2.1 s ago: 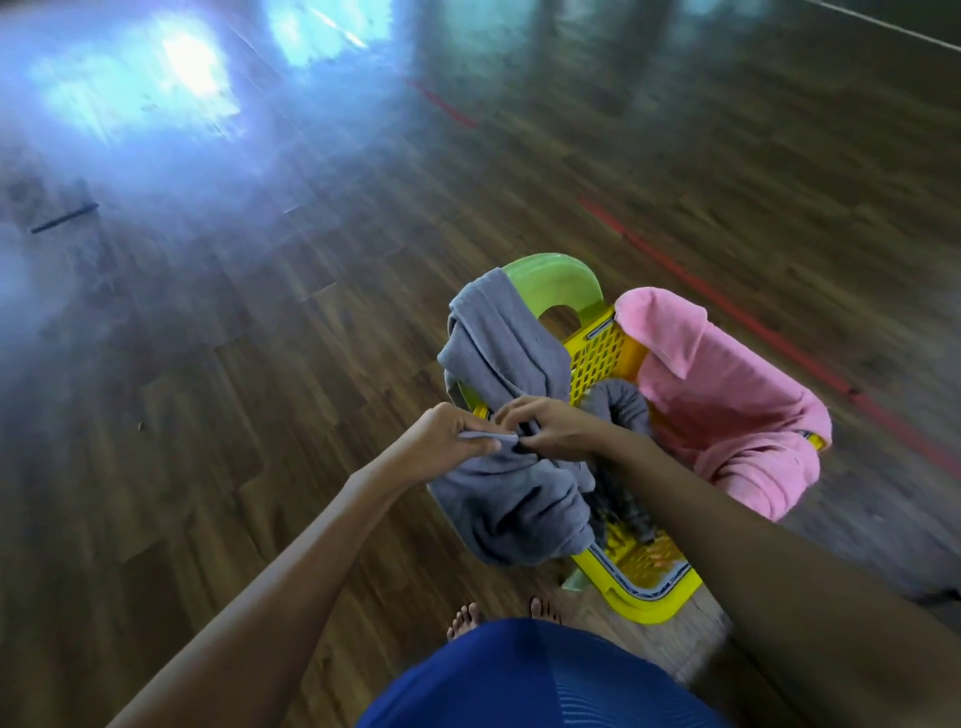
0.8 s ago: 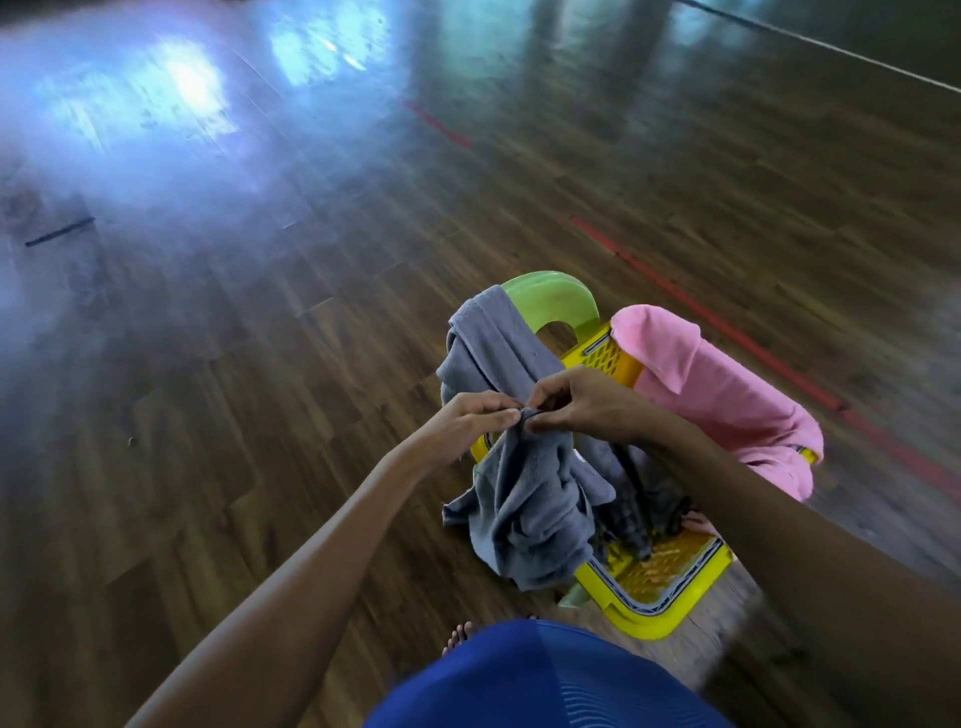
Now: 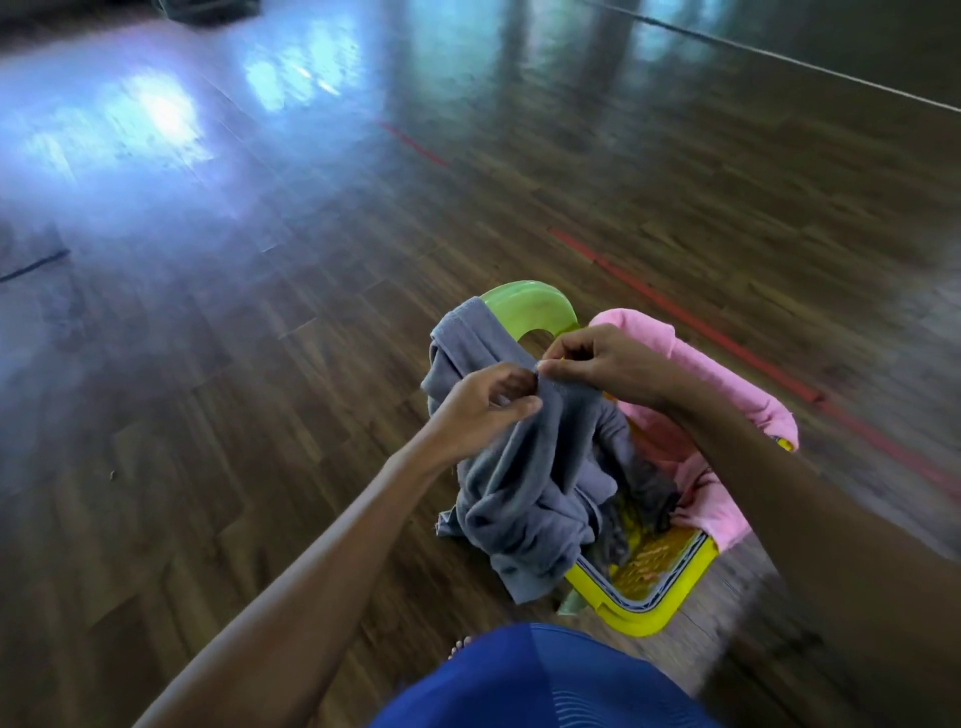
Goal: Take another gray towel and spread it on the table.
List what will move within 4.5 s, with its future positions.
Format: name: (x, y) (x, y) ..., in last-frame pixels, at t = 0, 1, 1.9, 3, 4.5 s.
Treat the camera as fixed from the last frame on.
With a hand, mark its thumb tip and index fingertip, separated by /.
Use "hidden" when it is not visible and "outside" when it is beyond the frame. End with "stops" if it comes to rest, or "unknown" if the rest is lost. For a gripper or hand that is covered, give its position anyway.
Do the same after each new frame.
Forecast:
gray towel: (529, 483) (530, 464) (555, 472) (561, 441) outside
left hand: (540, 403)/(541, 381) (531, 316)/(537, 328) (537, 303)/(549, 313) (487, 314)/(484, 333) outside
right hand: (540, 370)/(542, 378) (576, 348)/(582, 362) (591, 343)/(591, 364) (652, 389)/(653, 416) outside

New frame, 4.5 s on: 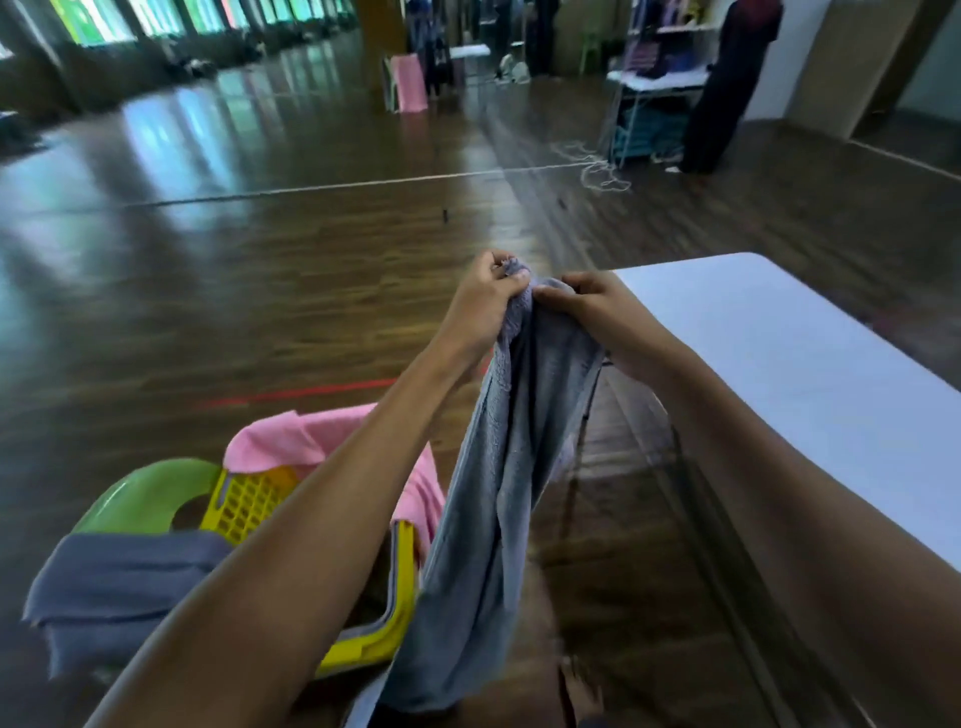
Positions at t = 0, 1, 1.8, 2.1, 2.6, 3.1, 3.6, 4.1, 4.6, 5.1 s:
gray towel: (493, 488) (558, 206) (625, 264) (663, 309) (675, 333) (670, 338) (667, 331) (702, 354) (756, 426) (801, 467)
left hand: (526, 282)/(523, 274) outside (555, 196)/(560, 189) (589, 272)/(595, 269) (632, 316)/(621, 317) (642, 315)/(633, 310) (660, 316)/(635, 301) (730, 401)/(693, 380) (882, 575)/(811, 529) outside/(942, 658)
right hand: (532, 290)/(541, 316) (607, 10)/(602, 8) (764, 199)/(759, 199) (809, 276)/(808, 275) (812, 328)/(811, 336) (770, 324)/(767, 311) (738, 306)/(756, 301) (823, 374)/(836, 363) outside outside

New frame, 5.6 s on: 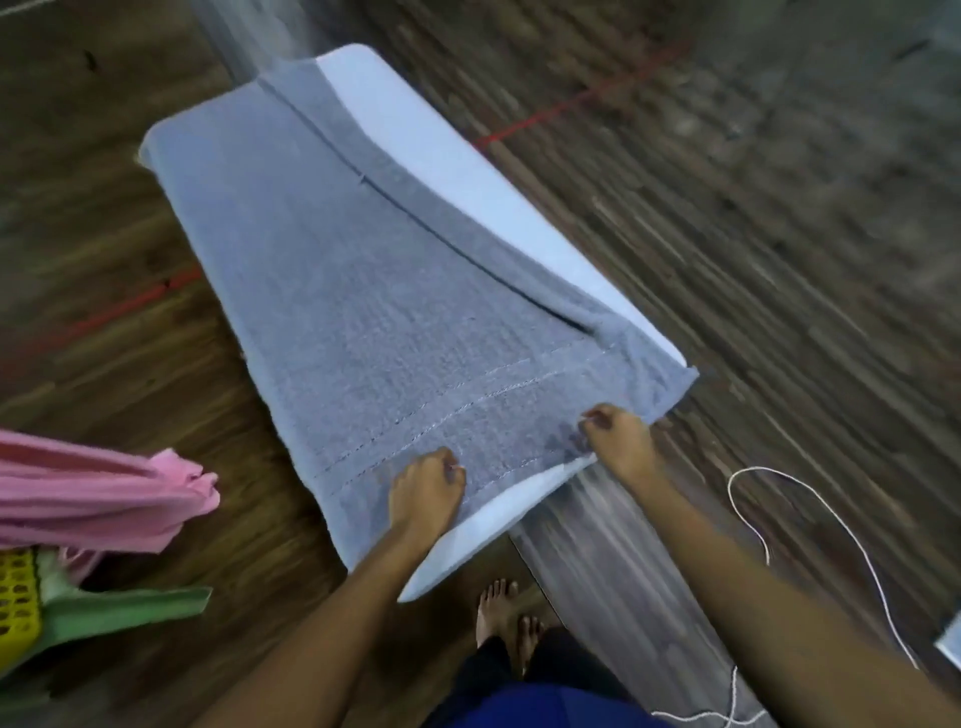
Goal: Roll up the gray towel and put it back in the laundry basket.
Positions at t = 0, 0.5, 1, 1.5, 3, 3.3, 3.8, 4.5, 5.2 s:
gray towel: (375, 285) (375, 285) (375, 285) (375, 285) (340, 272) (350, 275) (361, 267) (370, 288) (350, 286)
left hand: (457, 463)/(457, 462) (712, 360)/(704, 367) (811, 237)/(801, 246) (585, 198)/(587, 201) (605, 299)/(586, 298) (614, 284)/(608, 278) (618, 293)/(594, 293) (558, 231)/(529, 232) (503, 171)/(493, 172)
right hand: (586, 424)/(582, 421) (795, 415)/(790, 409) (881, 262)/(874, 258) (644, 184)/(636, 187) (515, 232)/(506, 248) (511, 229)/(496, 247) (514, 214)/(506, 229) (515, 184)/(507, 194) (436, 154)/(433, 161)

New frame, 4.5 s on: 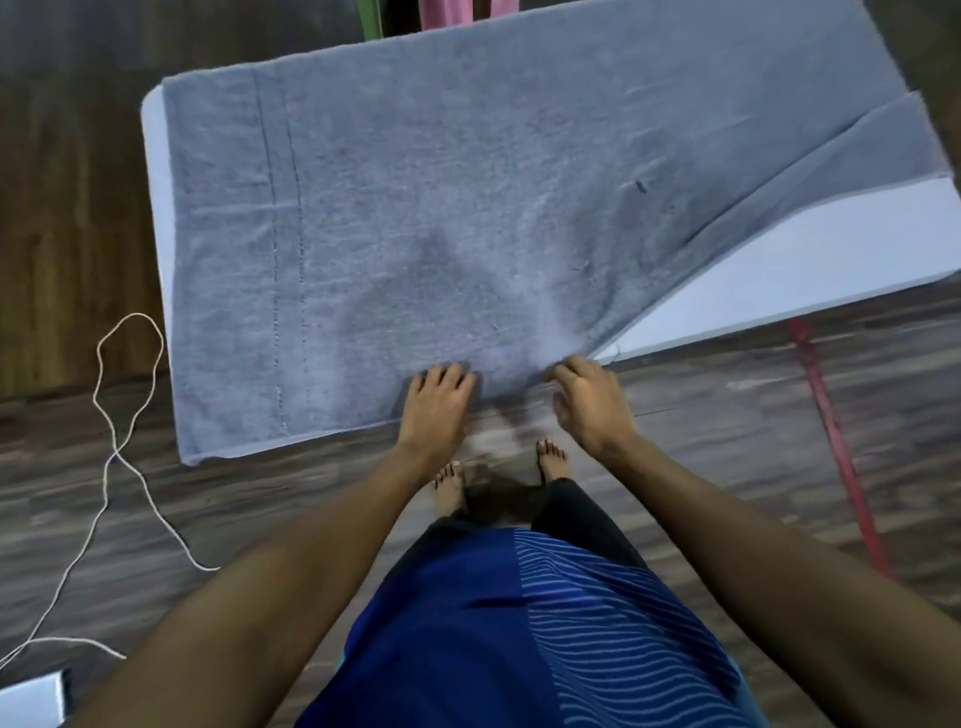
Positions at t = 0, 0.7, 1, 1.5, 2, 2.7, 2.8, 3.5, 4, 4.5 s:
gray towel: (518, 203) (539, 186) (535, 206) (530, 199) (528, 201) (562, 193) (560, 196) (573, 196) (507, 225) (507, 225)
left hand: (451, 421)/(468, 382) (577, 383)/(578, 367) (617, 386)/(627, 363) (648, 369)/(649, 367) (791, 317)/(777, 278) (786, 345)/(800, 323) (790, 348)/(801, 330) (796, 341)/(805, 330) (730, 323)/(732, 324) (401, 519)/(409, 510)
right hand: (561, 401)/(548, 383) (670, 315)/(660, 308) (699, 364)/(694, 364) (802, 309)/(786, 280) (854, 247)/(831, 226) (913, 293)/(906, 251) (926, 292)/(917, 241) outside/(954, 313) (849, 278)/(826, 277) (482, 410)/(466, 419)

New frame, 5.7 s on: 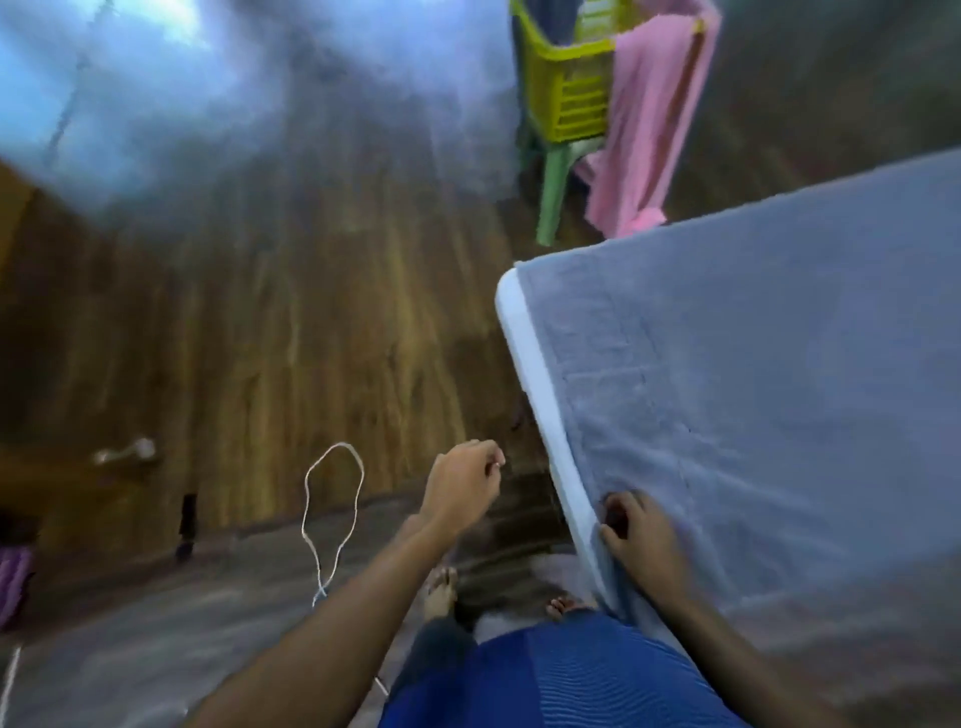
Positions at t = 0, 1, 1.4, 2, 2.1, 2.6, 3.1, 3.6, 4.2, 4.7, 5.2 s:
gray towel: (781, 390) (824, 349) (825, 338) (829, 335) (825, 338) (831, 348) (821, 349) (828, 348) (825, 349) stops
left hand: (490, 465)/(500, 468) (538, 369)/(564, 356) (520, 312)/(544, 304) (499, 300)/(517, 302) (494, 300)/(511, 301) (502, 294)/(519, 297) (509, 287)/(512, 293) (510, 287)/(520, 292) (512, 292)/(525, 291) (526, 281)/(511, 286) (515, 296)/(531, 297)
right hand: (603, 533)/(608, 515) (623, 630)/(632, 612) (622, 598)/(629, 595) (632, 596)/(635, 587) (632, 600)/(635, 592) (628, 600)/(635, 593) (644, 606)/(644, 590) (635, 592)/(643, 574) (636, 581)/(642, 570) (656, 574)/(650, 576) (623, 560)/(647, 555)

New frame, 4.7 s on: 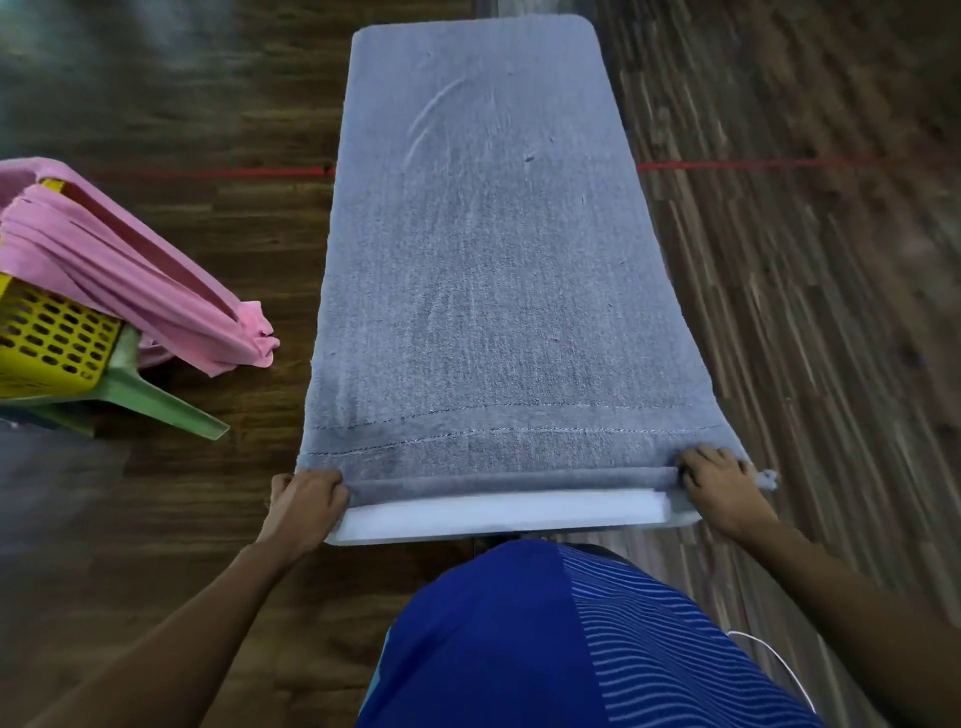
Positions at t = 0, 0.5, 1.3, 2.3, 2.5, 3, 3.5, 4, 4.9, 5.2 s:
left hand: (333, 484)/(331, 506) (350, 507)/(353, 484) (351, 502)/(356, 484) (347, 480)/(353, 456) (349, 471)/(353, 472) (361, 491)/(366, 468) (356, 441)/(364, 432) (367, 455)/(374, 436) (364, 440)/(367, 425) (368, 463)/(375, 431)
right hand: (688, 469)/(682, 472) (672, 494)/(669, 469) (670, 504)/(660, 470) (665, 470)/(657, 448) (657, 455)/(654, 453) (662, 485)/(652, 456) (656, 445)/(646, 429) (657, 460)/(648, 432) (649, 432)/(649, 416) (646, 453)/(639, 424)

